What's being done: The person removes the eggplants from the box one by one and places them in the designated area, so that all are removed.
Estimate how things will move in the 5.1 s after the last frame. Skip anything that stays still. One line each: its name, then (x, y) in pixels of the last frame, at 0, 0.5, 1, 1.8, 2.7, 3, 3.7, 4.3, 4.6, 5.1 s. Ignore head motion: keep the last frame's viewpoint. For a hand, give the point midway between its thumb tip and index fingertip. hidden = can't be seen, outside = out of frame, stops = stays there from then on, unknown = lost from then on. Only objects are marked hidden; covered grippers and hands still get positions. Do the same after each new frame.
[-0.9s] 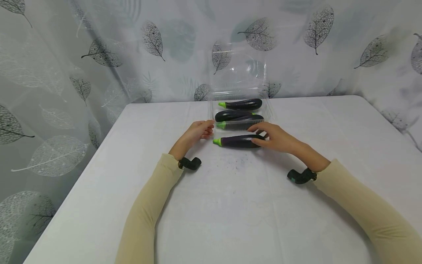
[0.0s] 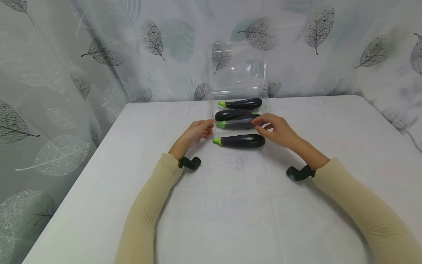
right hand: (257, 125) (257, 122) (257, 120) (255, 116) (252, 115) stops

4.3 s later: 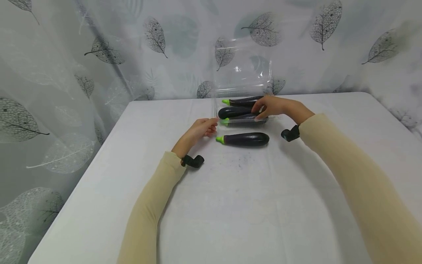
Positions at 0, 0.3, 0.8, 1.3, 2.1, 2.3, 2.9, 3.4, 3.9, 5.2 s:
dark purple eggplant with green stem: (245, 120) (245, 120) (245, 118) (243, 115) (243, 114) (243, 113) (243, 111) (243, 108) stops

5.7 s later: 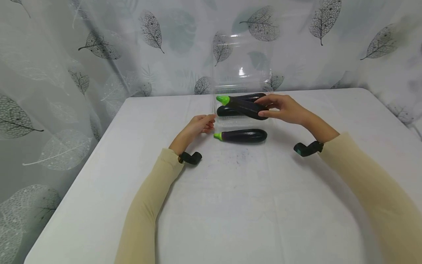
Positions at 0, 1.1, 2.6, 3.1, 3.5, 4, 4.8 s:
dark purple eggplant with green stem: (244, 107) (243, 124) (246, 140) (247, 143) (248, 146) stops
right hand: (260, 109) (259, 125) (262, 140) (263, 143) (262, 145) stops

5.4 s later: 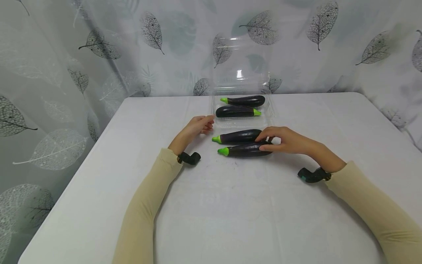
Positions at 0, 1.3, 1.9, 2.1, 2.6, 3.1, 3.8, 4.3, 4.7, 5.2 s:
right hand: (262, 146) (261, 128) (255, 121) (253, 119) (250, 115) (249, 113) stops

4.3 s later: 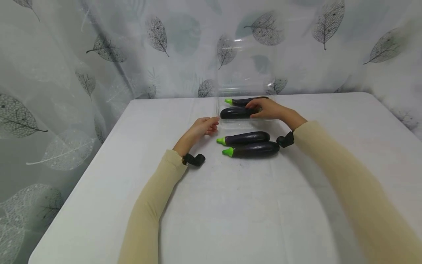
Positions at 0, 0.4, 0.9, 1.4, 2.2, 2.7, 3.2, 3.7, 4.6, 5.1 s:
right hand: (251, 113) (252, 113) (252, 113) (252, 112) (253, 110) (253, 109) (253, 109) (255, 110) (260, 112) (262, 118)

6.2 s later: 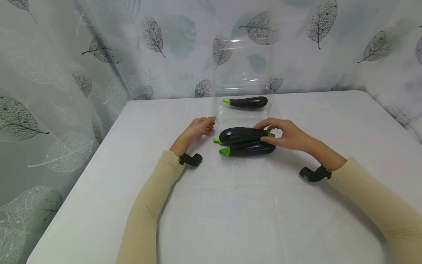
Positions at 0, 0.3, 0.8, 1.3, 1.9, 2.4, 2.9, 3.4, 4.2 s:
dark purple eggplant with green stem: (246, 136) (247, 140) (249, 148) (250, 155) (251, 161) (252, 162) (251, 164) (252, 167) (252, 167)
right hand: (261, 135) (263, 139) (265, 146) (267, 154) (267, 160) (268, 163) (267, 166) (267, 165) (268, 160)

